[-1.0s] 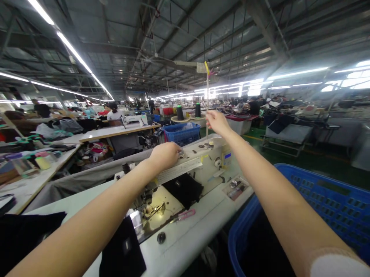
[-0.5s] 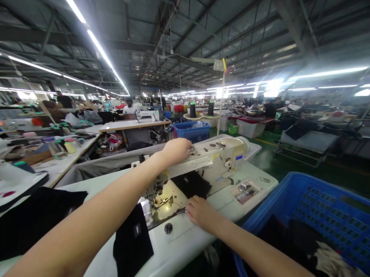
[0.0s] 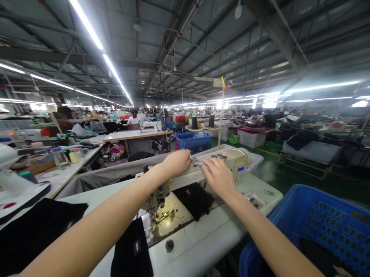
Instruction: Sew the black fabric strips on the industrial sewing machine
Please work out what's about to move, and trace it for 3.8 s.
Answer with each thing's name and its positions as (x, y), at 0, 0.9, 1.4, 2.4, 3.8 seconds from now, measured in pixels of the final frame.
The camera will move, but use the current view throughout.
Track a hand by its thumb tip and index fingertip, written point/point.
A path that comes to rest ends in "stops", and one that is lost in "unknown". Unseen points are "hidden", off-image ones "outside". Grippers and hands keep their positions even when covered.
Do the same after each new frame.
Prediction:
pink thread snips: (199, 163) (216, 156) (213, 168) (206, 201) (212, 232)
round metal bobbin case: (169, 245) (169, 245) (169, 245) (169, 245) (176, 239)
left hand: (187, 158)/(187, 161) (193, 159)/(194, 162) (192, 160)/(193, 163) (191, 213)/(196, 205) (175, 245)/(175, 234)
right hand: (204, 167)/(201, 161) (222, 160)/(219, 162) (224, 142)/(223, 143) (211, 199)/(211, 198) (179, 241)/(181, 243)

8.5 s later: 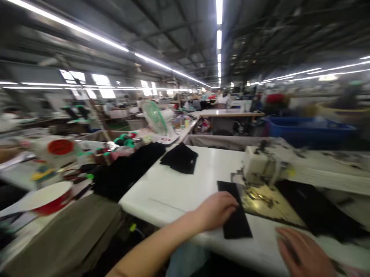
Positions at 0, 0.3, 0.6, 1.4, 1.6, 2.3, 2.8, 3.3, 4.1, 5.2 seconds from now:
black fabric strip with label: (234, 211) (234, 208) (240, 228) (241, 230) (240, 229) (243, 218) (244, 218) (243, 217) (242, 215) (243, 204)
left hand: (235, 211)/(242, 210) (236, 192)/(241, 187) (246, 221)/(252, 206) (249, 223)/(253, 208) (248, 217)/(251, 205) (249, 205)/(253, 195) (250, 203)/(253, 193) (250, 203)/(252, 192) (249, 201)/(252, 191) (248, 246)/(259, 241)
right hand: (273, 238)/(271, 227) (282, 235)/(275, 228) (269, 217)/(262, 217) (274, 194)/(272, 200) (273, 203)/(279, 217) (255, 219)/(250, 208) (256, 218)/(251, 207) (256, 217)/(251, 206) (255, 217)/(251, 206) (267, 250)/(257, 238)

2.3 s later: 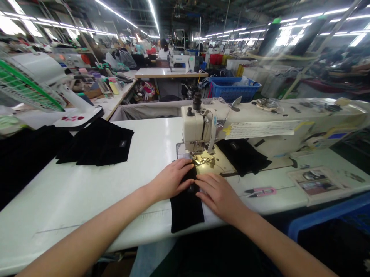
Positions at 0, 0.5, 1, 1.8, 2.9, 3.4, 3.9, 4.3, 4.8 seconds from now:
black fabric strip with label: (187, 198) (188, 196) (187, 196) (186, 193) (185, 183) (185, 178) (185, 170) (183, 162) (181, 154)
left hand: (192, 180)/(196, 167) (193, 178)/(195, 165) (193, 177)/(195, 164) (192, 176)/(195, 163) (191, 229)/(202, 216) (192, 220)/(201, 209) (192, 208)/(201, 197) (190, 197)/(198, 188) (188, 184)/(195, 176)
right hand: (198, 193)/(193, 183) (199, 191)/(194, 181) (199, 190)/(194, 180) (198, 190)/(195, 179) (208, 222)/(200, 214) (205, 211)/(199, 207) (203, 198)/(198, 195) (200, 189)/(197, 186) (197, 178)/(195, 175)

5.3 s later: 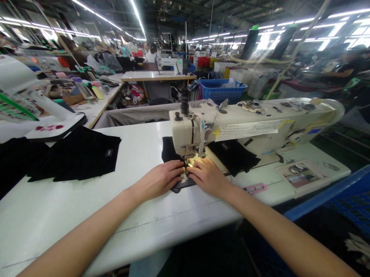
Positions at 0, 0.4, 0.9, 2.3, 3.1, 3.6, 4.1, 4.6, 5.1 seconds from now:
black fabric strip with label: (171, 154) (170, 151) (169, 150) (166, 176) (96, 156) stops
black fabric strip with label: (235, 155) (235, 155) (235, 155) (235, 155) (235, 155) (227, 151) (229, 149) (218, 202) (178, 221)
left hand: (180, 177)/(186, 172) (180, 172)/(186, 167) (180, 171)/(187, 166) (158, 170)/(158, 171) (95, 145)/(86, 140) (149, 171)/(147, 160) (218, 187)/(217, 180) (209, 188)/(209, 180) (180, 175)/(176, 177)
right hand: (190, 175)/(188, 172) (192, 178)/(190, 175) (193, 178)/(190, 175) (196, 206)/(189, 199) (196, 208)/(189, 202) (222, 160)/(229, 157) (229, 155)/(230, 157) (233, 188)/(229, 189) (194, 226)/(200, 236)

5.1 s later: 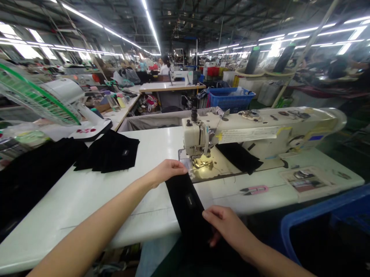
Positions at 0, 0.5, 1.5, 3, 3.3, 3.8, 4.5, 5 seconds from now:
black fabric strip with label: (187, 202) (190, 198) (189, 193) (188, 176) (187, 166) (183, 155) (181, 149) (180, 148)
left hand: (189, 170)/(185, 172) (191, 166)/(192, 166) (192, 172)/(197, 169) (194, 213)/(203, 204) (193, 200)/(201, 191) (191, 180)/(196, 175) (189, 169)/(194, 166) (189, 168)/(194, 165)
right hand: (199, 212)/(204, 223) (200, 221)/(212, 230) (206, 210)/(198, 205) (204, 209)/(199, 203) (200, 196)/(198, 191) (196, 179)/(196, 175) (198, 178)/(197, 171) (198, 178)/(196, 171)

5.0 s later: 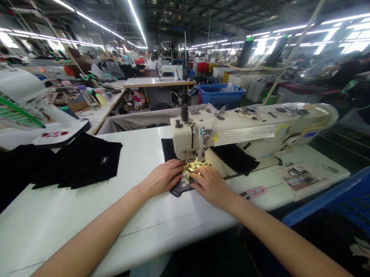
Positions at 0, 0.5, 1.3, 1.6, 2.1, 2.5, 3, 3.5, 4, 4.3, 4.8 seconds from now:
black fabric strip with label: (169, 154) (168, 154) (174, 185) (174, 184) (120, 165) (95, 167) stops
black fabric strip with label: (235, 159) (235, 159) (235, 159) (235, 159) (235, 159) (235, 159) (233, 155) (210, 231) (189, 213) (179, 210) (183, 215)
left hand: (182, 175)/(187, 170) (181, 174)/(187, 169) (166, 174)/(160, 175) (169, 172)/(159, 174) (122, 153)/(114, 153) (121, 155)/(108, 138) (202, 208)/(202, 196) (211, 223)/(212, 207) (172, 204)/(172, 207) (170, 174)/(169, 180) (183, 185)/(189, 180)
right hand: (192, 185)/(190, 177) (197, 194)/(193, 186) (195, 214)/(192, 210) (196, 215)/(193, 212) (197, 218)/(190, 214) (229, 170)/(224, 168) (239, 157)/(237, 157) (231, 203)/(226, 192) (213, 192)/(209, 191) (197, 216)/(205, 223) (204, 237)/(197, 232)

